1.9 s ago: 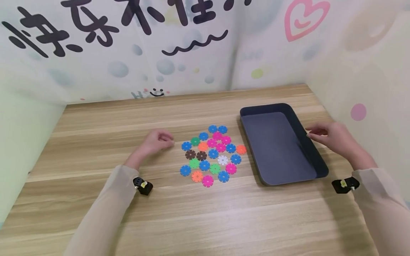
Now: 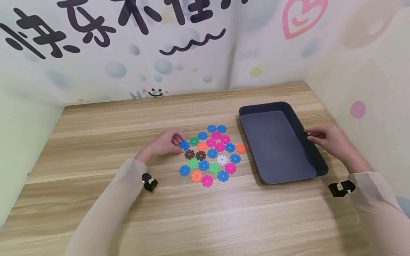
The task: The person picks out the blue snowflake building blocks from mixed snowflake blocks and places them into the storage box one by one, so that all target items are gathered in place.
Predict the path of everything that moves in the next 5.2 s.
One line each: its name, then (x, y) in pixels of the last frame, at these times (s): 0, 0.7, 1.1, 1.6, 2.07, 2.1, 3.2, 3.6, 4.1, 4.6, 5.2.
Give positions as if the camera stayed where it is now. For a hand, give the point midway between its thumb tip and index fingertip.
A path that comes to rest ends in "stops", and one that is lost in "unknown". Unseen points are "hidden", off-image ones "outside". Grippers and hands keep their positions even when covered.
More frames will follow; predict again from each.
blue snowflake block: (184, 145) (184, 145) (188, 142) (205, 141) (228, 145) (230, 146) (267, 154) (268, 153) (267, 164) (267, 167) (266, 168)
left hand: (184, 146) (182, 145) (186, 142) (204, 139) (227, 144) (229, 144) (268, 150) (269, 150) (268, 159) (268, 162) (273, 159)

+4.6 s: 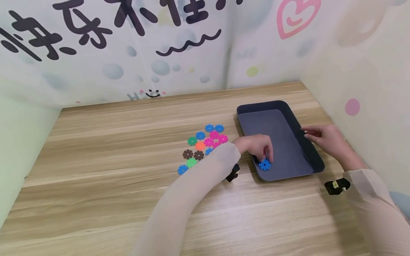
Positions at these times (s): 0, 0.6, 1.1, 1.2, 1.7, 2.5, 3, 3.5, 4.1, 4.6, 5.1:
left hand: (265, 160) (270, 157) (261, 150) (256, 150) (232, 156) (220, 174) (221, 174) (222, 175) stops

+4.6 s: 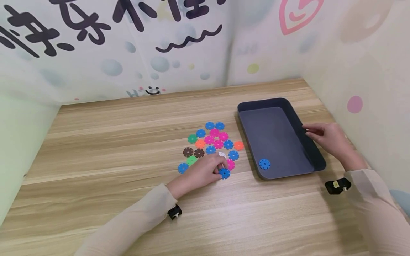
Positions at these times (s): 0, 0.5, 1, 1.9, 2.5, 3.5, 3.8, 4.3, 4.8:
blue snowflake block: (224, 173) (225, 174) (233, 168) (260, 145) (270, 144) (260, 152) stops
left hand: (224, 172) (225, 172) (232, 165) (260, 141) (270, 140) (262, 148) (261, 148) (265, 146) (261, 137)

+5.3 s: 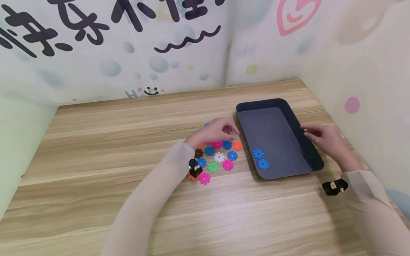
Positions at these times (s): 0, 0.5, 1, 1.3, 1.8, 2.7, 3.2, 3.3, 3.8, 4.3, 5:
blue snowflake block: (227, 145) (227, 145) (227, 145) (227, 145) (227, 145) (229, 144) (232, 143) (232, 143) (244, 137) (258, 137) (259, 141)
left hand: (236, 137) (227, 143) (228, 145) (228, 145) (228, 145) (229, 145) (233, 143) (233, 142) (244, 134) (258, 134) (259, 136)

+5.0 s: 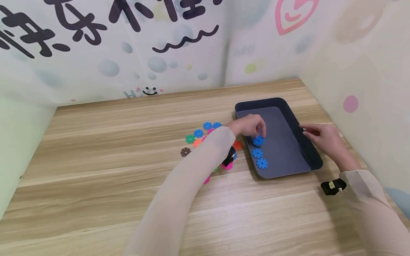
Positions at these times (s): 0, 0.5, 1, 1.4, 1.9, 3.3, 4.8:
left hand: (258, 135) (256, 137) (255, 138) (256, 137) (257, 134) (230, 154) (231, 154)

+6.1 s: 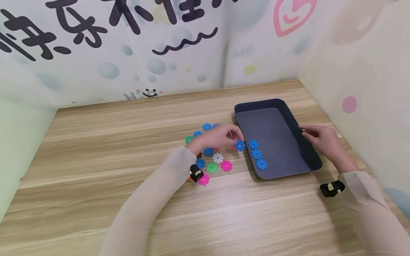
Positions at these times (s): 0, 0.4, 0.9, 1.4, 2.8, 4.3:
blue snowflake block: (240, 146) (247, 135) (249, 128) (252, 129) (250, 135) (249, 136)
left hand: (239, 141) (246, 131) (249, 123) (253, 124) (252, 129) (222, 119)

